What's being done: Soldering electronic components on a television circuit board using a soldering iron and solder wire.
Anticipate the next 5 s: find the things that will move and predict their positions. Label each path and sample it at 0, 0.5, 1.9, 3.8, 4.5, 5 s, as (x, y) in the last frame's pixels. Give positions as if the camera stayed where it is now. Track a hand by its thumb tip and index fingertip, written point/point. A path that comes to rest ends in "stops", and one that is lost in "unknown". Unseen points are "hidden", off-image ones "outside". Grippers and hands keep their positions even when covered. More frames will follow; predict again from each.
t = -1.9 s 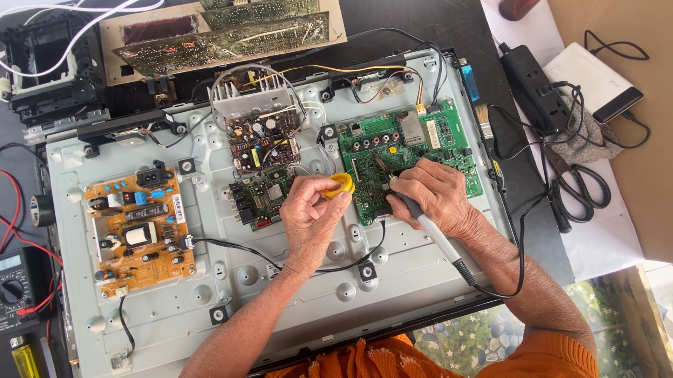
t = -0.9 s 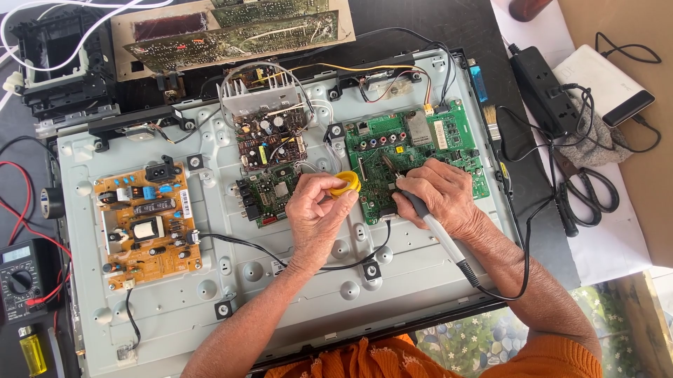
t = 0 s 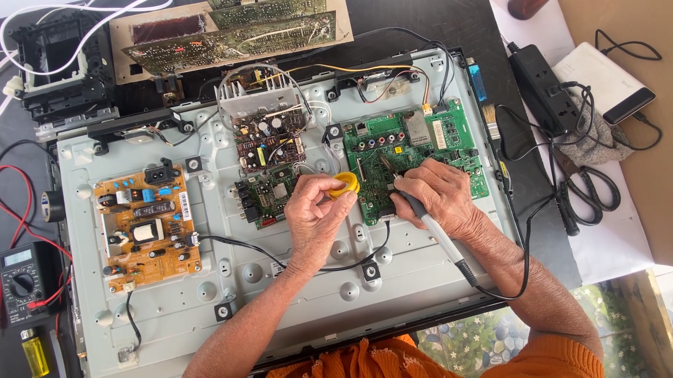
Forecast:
grey and white soldering iron: (427, 219) (425, 218) (423, 223) hidden (492, 159) (487, 129)
yellow solder wire spool: (344, 185) (344, 186) (338, 187) (346, 198) (341, 191) (338, 193)
left hand: (354, 193)/(342, 184) (355, 193)/(343, 184) (351, 196)/(338, 185) (350, 212)/(345, 201) (354, 200)/(341, 190) (351, 202)/(336, 187)

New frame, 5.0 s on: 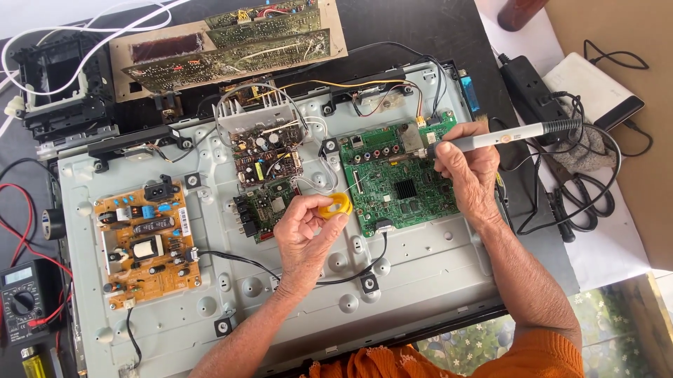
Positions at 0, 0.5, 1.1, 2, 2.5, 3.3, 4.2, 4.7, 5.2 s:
grey and white soldering iron: (480, 141) (472, 145) stops
right hand: (441, 138)/(445, 138) (430, 145)/(436, 142) (428, 148)/(435, 144) stops

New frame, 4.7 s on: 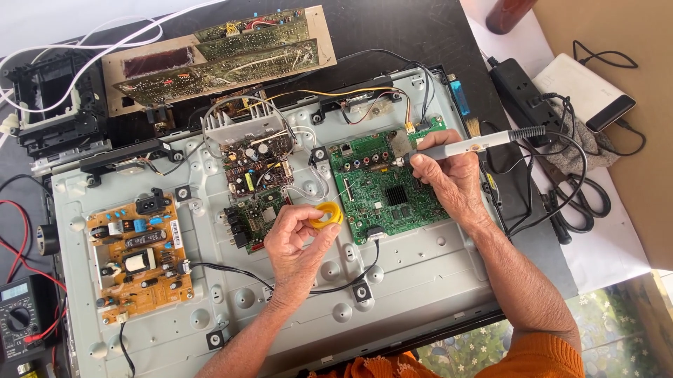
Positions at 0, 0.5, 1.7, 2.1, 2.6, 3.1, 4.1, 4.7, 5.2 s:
yellow solder wire spool: (326, 215) (326, 215) (325, 216) (334, 220) (337, 221) (339, 222) (344, 223) stops
left hand: (339, 225)/(323, 215) (340, 224)/(324, 214) (343, 225)/(322, 214) (351, 231)/(331, 219) (352, 229)/(334, 221) (353, 231)/(336, 222) (357, 232)/(343, 223) stops

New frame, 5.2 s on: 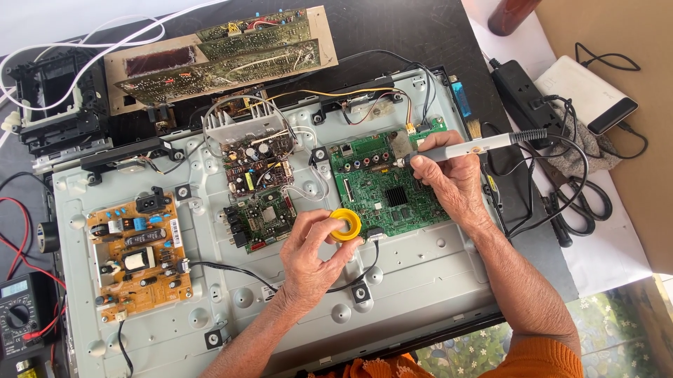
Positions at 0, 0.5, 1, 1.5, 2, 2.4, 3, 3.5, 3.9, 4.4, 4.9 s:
grey and white soldering iron: (455, 149) (455, 149) (456, 149) (454, 151) (455, 150) (455, 149) (465, 149) (473, 151) (469, 150) (485, 180) (483, 159)
yellow solder wire spool: (345, 225) (345, 225) (346, 224) (344, 225) (343, 226) (342, 226) (336, 235) (278, 266) (285, 244) (293, 219) (331, 192)
left hand: (357, 233)/(342, 224) (357, 234)/(343, 224) (359, 234)/(343, 224) (357, 235)/(341, 224) (356, 234)/(340, 225) (356, 235)/(339, 225) (351, 244)/(325, 220) (291, 284)/(251, 250) unknown
right hand: (413, 155)/(420, 150) (413, 155)/(420, 150) (412, 156)/(420, 151) (412, 155)/(419, 151) (413, 156)/(420, 151) (415, 153)/(421, 149) (424, 151)/(430, 147) (432, 154)/(439, 148) (428, 155)/(437, 148) (444, 167)/(458, 158) (442, 155)/(448, 151)

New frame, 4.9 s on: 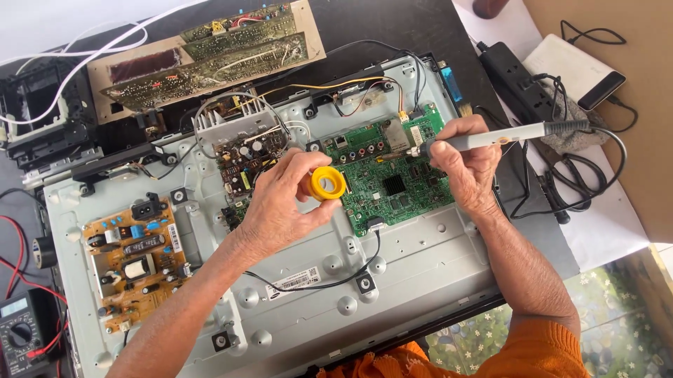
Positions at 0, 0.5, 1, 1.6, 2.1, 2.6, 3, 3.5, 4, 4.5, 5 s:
grey and white soldering iron: (476, 141) (477, 147) (470, 145) (480, 137) (482, 135) (475, 135) (476, 135) (524, 164) (497, 158) (473, 154) (446, 166)
yellow solder wire spool: (327, 184) (303, 206) (103, 298) (52, 349) (56, 334) (61, 318) (65, 305) (56, 320) (130, 292) (238, 245) (307, 221)
left hand: (334, 199)/(330, 162) (311, 220)/(299, 179) (127, 306)/(54, 295) (61, 358)/outside unknown
right hand: (436, 139)/(442, 135) (432, 140)/(441, 134) (432, 143)/(434, 135) (451, 129)/(450, 120) (452, 125)/(449, 117) (443, 129)/(440, 120) (438, 132)/(442, 121) (486, 150)/(491, 140) (548, 293)/(620, 282) (438, 150)/(436, 136) (409, 156)/(417, 147)

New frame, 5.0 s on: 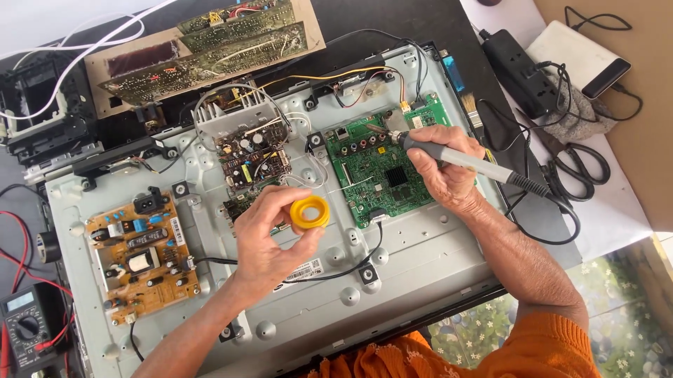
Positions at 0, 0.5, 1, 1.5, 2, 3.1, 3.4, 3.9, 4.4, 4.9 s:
grey and white soldering iron: (450, 155) (465, 153) (462, 150) (453, 153) (453, 171) (440, 159) (471, 174) (448, 172) (396, 296) (489, 136)
yellow solder wire spool: (309, 212) (308, 242) (310, 164) (315, 283) (316, 290) (308, 265) (306, 265) (306, 261) (304, 257) (307, 255)
left hand: (322, 225)/(307, 191) (317, 260)/(187, 140) (327, 196)/(228, 78) (322, 300)/(293, 222) (322, 305)/(283, 248) (315, 281)/(281, 236) (312, 279)/(281, 236) (312, 275)/(282, 236) (313, 273)/(282, 235) (315, 269)/(292, 238)
right hand: (412, 146)/(421, 136) (426, 146)/(432, 129) (425, 144)/(430, 127) (414, 150)/(417, 134) (417, 160)/(420, 146) (398, 150)/(407, 137) (419, 162)/(430, 144) (401, 169)/(410, 153) (355, 328)/(340, 310) (469, 143)/(449, 113)

